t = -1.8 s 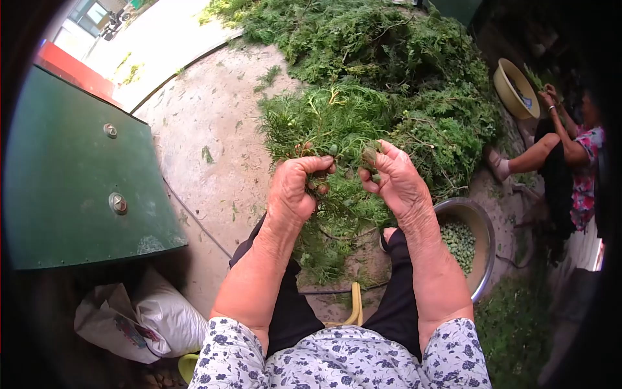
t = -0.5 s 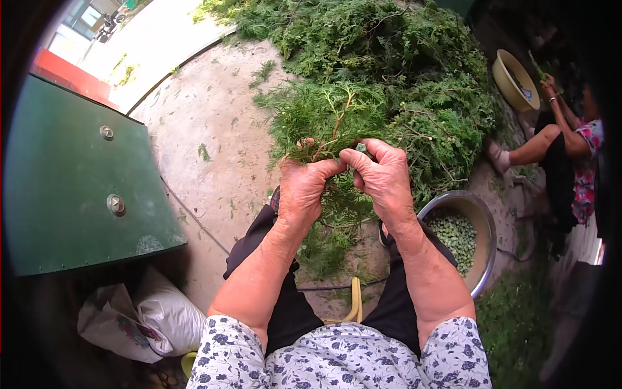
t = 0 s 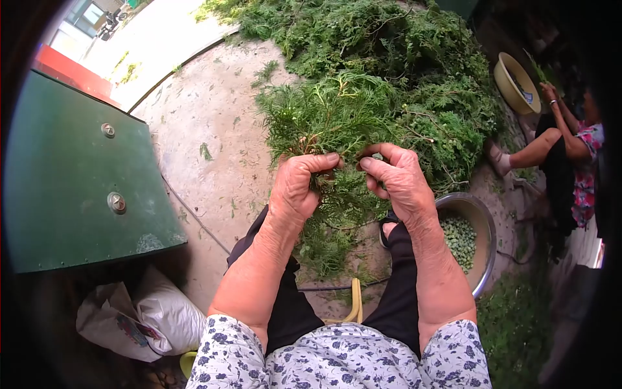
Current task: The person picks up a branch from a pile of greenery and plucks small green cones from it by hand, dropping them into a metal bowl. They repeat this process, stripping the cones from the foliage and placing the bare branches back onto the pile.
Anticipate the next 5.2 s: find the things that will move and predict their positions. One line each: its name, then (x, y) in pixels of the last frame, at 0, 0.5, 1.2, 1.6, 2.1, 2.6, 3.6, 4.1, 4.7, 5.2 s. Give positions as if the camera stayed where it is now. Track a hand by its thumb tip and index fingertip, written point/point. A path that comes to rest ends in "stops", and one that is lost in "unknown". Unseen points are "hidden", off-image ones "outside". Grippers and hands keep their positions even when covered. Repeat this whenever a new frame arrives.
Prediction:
green cypress branch: (326, 139) (331, 138) (292, 164) (293, 161) (302, 148) (337, 144) (334, 135) (335, 139) (336, 140) (317, 142)
left hand: (334, 158)/(336, 156) (339, 160)/(336, 151) (297, 145)/(299, 147) (300, 139)/(303, 140) (311, 139)/(309, 131) (360, 170)/(349, 138) (352, 164)/(347, 144) (354, 173)/(351, 149) (353, 172)/(350, 152) (343, 168)/(335, 143)
right hand: (365, 158)/(361, 157) (352, 158)/(354, 159) (480, 238)/(481, 229) (471, 212)/(466, 204) (369, 160)/(373, 167) (374, 130)/(370, 139) (367, 158)/(369, 143) (372, 165)/(374, 152) (367, 170)/(364, 153) (396, 142)/(392, 137)

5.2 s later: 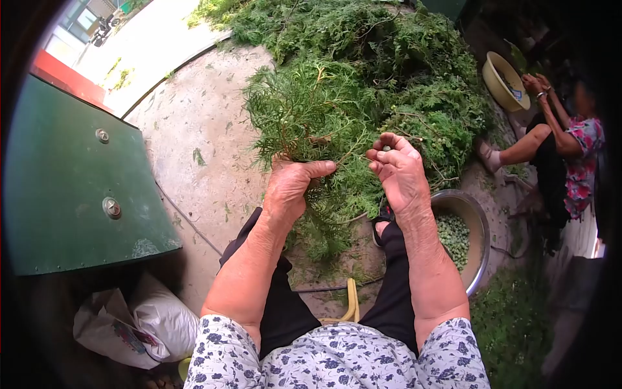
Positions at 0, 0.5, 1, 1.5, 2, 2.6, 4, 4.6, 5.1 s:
green cypress branch: (309, 141) (312, 138) (316, 139) (318, 141) (315, 143) (295, 143) (290, 146) (287, 146) (292, 146)
right hand: (385, 139)/(381, 134) (370, 144)/(362, 141) (362, 148)/(359, 142) (356, 158)/(356, 150) (376, 141)/(380, 139) (337, 173)/(335, 165) (355, 151)/(351, 148) (390, 137)/(383, 138) (363, 143)/(356, 149)

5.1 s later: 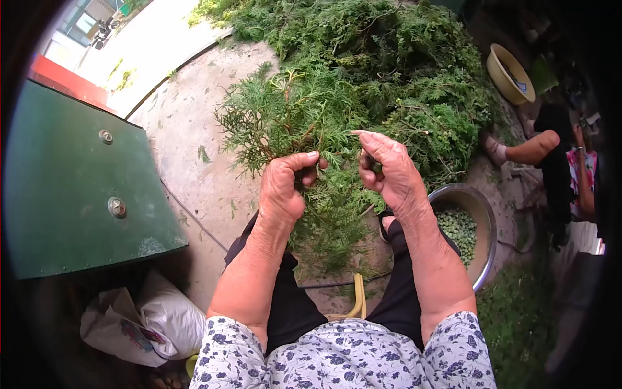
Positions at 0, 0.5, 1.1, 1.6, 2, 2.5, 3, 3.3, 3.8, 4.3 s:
green cypress branch: (294, 141) (307, 141) (285, 143) (292, 145) (295, 148) (256, 184) (215, 252) (219, 270) (230, 274) (261, 279)
metal bowl of green cones: (458, 234) (458, 234) (458, 234) (458, 234) (458, 234) (458, 234) (457, 239) (460, 245) (458, 246) (461, 279)
left hand: (313, 151)/(319, 160) (329, 159)/(334, 164) (313, 150)/(312, 151) (318, 152)/(319, 153) (319, 160)/(321, 164) (283, 197)/(283, 202) (254, 260)/(256, 253) (263, 275)/(273, 275) (246, 261)/(256, 262) (278, 269)/(288, 270)
right hand: (366, 137)/(359, 143) (366, 138)/(364, 141) (364, 152)/(359, 155) (333, 173)/(331, 158) (339, 192)/(346, 186) (478, 240)/(479, 231) (491, 262)/(496, 254) (494, 277)/(498, 268) (499, 267)/(502, 260) (341, 281)/(340, 262)

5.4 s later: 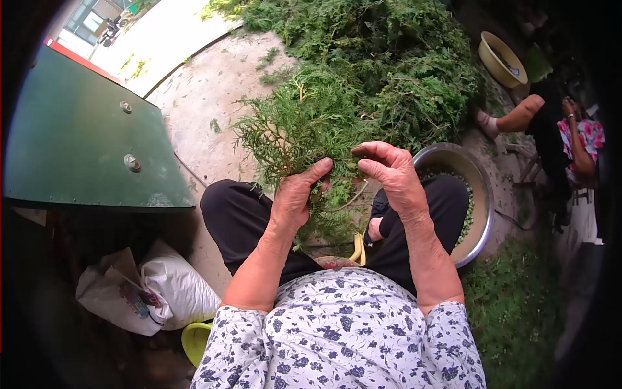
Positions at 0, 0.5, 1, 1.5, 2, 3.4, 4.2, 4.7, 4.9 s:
green cypress branch: (296, 151) (299, 156) (301, 161) (300, 166) (304, 167) (278, 152) (288, 138) (300, 151) (299, 150)
left hand: (329, 163)/(328, 164) (330, 167)/(330, 168) (328, 166)/(327, 176) (329, 176)/(327, 183) unknown
right hand: (365, 156)/(355, 150) (377, 150)/(374, 142) (370, 150)/(359, 155) (390, 146)/(386, 148) (358, 173)/(360, 166) (480, 186)/(482, 177) (363, 169)/(364, 160) (363, 148)/(356, 148) (380, 145)/(376, 142)

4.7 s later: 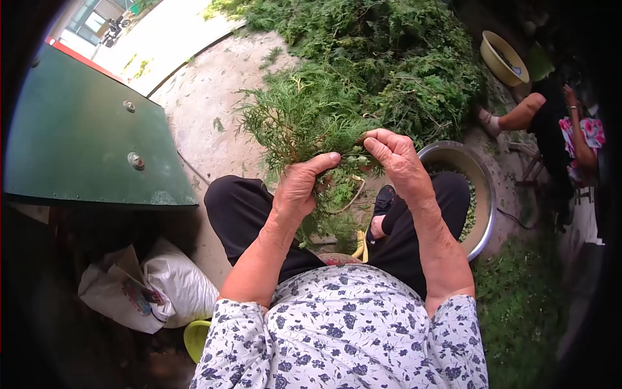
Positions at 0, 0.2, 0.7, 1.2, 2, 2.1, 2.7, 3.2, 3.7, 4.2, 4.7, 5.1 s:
green cypress branch: (303, 146) (302, 145) (308, 149) (311, 149) (319, 160) (311, 157) (314, 161) (321, 164) (324, 162) (278, 150) (277, 140) (294, 130)
left hand: (337, 157)/(337, 148) (335, 157)/(335, 149) (346, 160)/(345, 151) (345, 162)/(341, 160) (352, 173)/(349, 170) (348, 172)/(346, 170) (346, 174)/(344, 173) (351, 181)/(345, 179) (356, 179)/(356, 176) (288, 126)/(287, 135) (273, 106)/(280, 103) (282, 105)/(288, 103)
right hand: (365, 143)/(358, 144) (381, 141)/(377, 138) (363, 148)/(365, 145) (400, 144)/(398, 139) (383, 155)/(383, 158) (399, 151)/(398, 153) (386, 160)/(383, 162) (370, 167)/(366, 164) (391, 168)/(391, 157) (495, 196)/(501, 187) (339, 198)/(337, 175) (339, 176)/(332, 169)

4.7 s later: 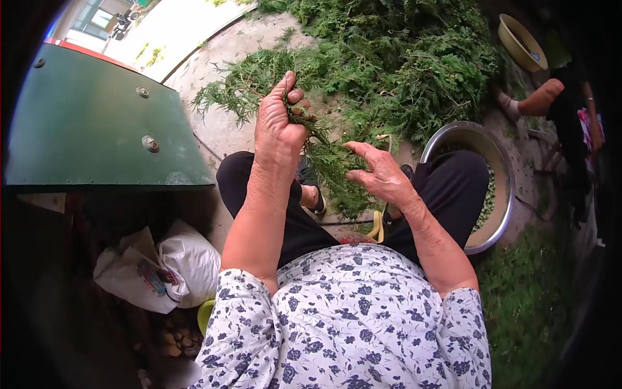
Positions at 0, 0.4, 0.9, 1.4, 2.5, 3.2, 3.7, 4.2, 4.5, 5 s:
green cypress branch: (287, 112) (305, 102) (304, 130) (313, 133) (311, 136) (382, 108) (337, 117) (313, 123) (330, 120) (316, 116)
left hand: (282, 78)/(289, 75) (290, 76)/(297, 75) (317, 116)/(320, 114) (327, 127)/(330, 121) (329, 132)/(333, 135) (408, 152)/(396, 148) (374, 158)/(372, 138) (343, 172)/(357, 158) (364, 190)/(361, 160) (349, 145)/(345, 132)
right hand: (352, 172)/(350, 148) (352, 149)/(346, 143) (345, 163)/(339, 152) (382, 126)/(371, 121) (388, 135)/(381, 141) (487, 131)/(480, 133) (510, 172)/(510, 172) (481, 136)/(479, 131) (409, 97)/(388, 96) (436, 92)/(428, 86)

